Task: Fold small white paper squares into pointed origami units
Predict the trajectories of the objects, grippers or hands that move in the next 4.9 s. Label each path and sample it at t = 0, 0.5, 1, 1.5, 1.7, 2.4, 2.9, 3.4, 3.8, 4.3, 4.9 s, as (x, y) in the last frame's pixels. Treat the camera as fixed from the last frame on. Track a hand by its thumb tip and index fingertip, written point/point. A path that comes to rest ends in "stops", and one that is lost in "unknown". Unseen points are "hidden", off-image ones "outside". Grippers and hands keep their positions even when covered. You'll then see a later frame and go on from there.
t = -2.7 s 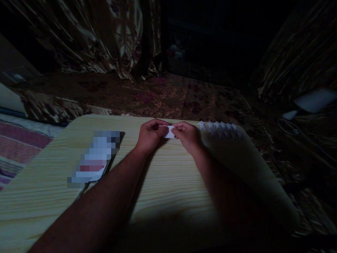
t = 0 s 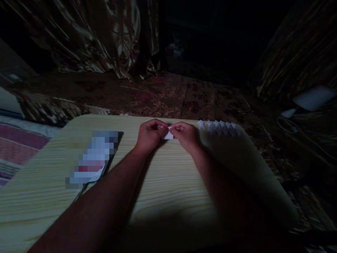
white folded origami paper: (168, 134) (169, 135) (170, 135) (169, 133) (169, 133) (169, 133) (172, 132) (172, 132) (173, 130) (176, 128) (173, 130)
left hand: (169, 129)/(167, 127) (169, 130)/(168, 128) (171, 129)/(169, 124) (169, 128)/(166, 129) (168, 127)/(166, 130) (166, 128)/(164, 129) (170, 127)/(167, 131) (171, 128)/(167, 133) (172, 128)/(168, 133) (167, 122)/(167, 131) (171, 129)/(167, 134)
right hand: (170, 128)/(170, 128) (172, 129)/(172, 130) (172, 129)/(173, 130) (173, 127)/(174, 129) (174, 128)/(174, 129) (173, 128)/(174, 129) (176, 128)/(177, 129) (177, 127)/(178, 128) (177, 126)/(177, 128) (181, 124)/(182, 125) (178, 125)/(179, 127)

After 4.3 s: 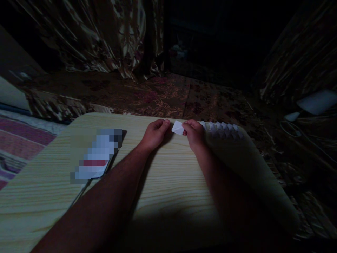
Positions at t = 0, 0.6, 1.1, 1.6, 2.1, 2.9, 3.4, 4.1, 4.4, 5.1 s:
white folded origami paper: (178, 128) (176, 130) (176, 129) (174, 127) (170, 129) (167, 124) (169, 126) (170, 127) (167, 124) (166, 123)
left hand: (170, 122)/(170, 131) (174, 129)/(169, 134) (174, 129)/(169, 133) (176, 131)/(170, 132) (171, 127)/(167, 127) (172, 129)/(170, 128) (175, 132)/(172, 134) (176, 134)/(173, 136) (173, 129)/(171, 132) (172, 129)/(170, 132)
right hand: (184, 124)/(184, 126) (180, 125)/(182, 127) (180, 125)/(182, 127) (180, 124)/(181, 126) (174, 130)/(176, 129) (174, 130)/(175, 131) (175, 130)/(176, 131) (182, 124)/(182, 126) (175, 130)/(175, 130) (174, 130)/(174, 129)

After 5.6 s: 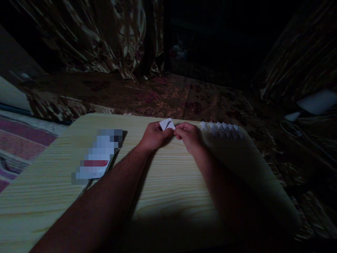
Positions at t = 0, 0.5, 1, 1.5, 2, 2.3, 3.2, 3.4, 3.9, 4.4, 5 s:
white folded origami paper: (167, 124) (168, 125) (169, 127) (171, 129) (172, 130) (171, 128) (170, 126) (170, 128) (173, 128) (171, 126) (175, 128)
left hand: (173, 130)/(172, 132) (174, 131)/(172, 134) (176, 135)/(173, 136) (176, 137)/(175, 138) (176, 137)/(175, 139) (176, 134)/(173, 138) (168, 126)/(167, 117) (170, 129)/(170, 120) (172, 130)/(172, 124) (169, 128)/(168, 126) (172, 127)/(171, 126)
right hand: (175, 131)/(176, 130) (175, 131)/(176, 130) (176, 131)/(177, 131) (175, 130)/(176, 129) (177, 128)/(177, 129) (176, 127)/(176, 127) (175, 132)/(175, 123) (174, 130)/(174, 125) (177, 125)/(177, 128) (168, 134)/(177, 124) (176, 128)/(174, 127)

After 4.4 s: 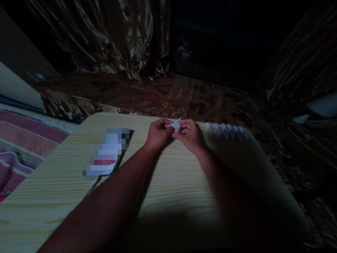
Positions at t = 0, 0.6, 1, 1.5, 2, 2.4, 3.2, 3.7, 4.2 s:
white folded origami paper: (176, 126) (180, 128) (178, 131) (177, 134) (178, 132) (178, 131) (175, 132) (174, 131) (175, 130)
right hand: (174, 134)/(183, 124) (182, 128)/(180, 128) (183, 128)/(181, 125) (185, 129)/(182, 129) (181, 130)/(181, 126) (180, 130)/(180, 127) (180, 132)/(181, 132) (181, 132)/(181, 132) (184, 126)/(184, 127)

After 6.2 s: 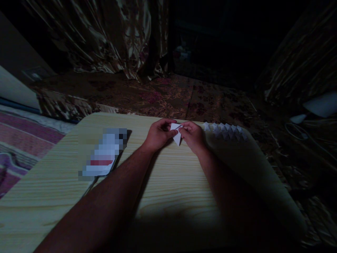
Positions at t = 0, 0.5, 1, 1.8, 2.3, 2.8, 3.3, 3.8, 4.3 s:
left hand: (178, 132)/(177, 123) (172, 125)/(172, 122) (173, 125)/(173, 123) (177, 133)/(175, 122) (178, 132)/(175, 124) (179, 135)/(174, 126) (177, 132)/(178, 128) stops

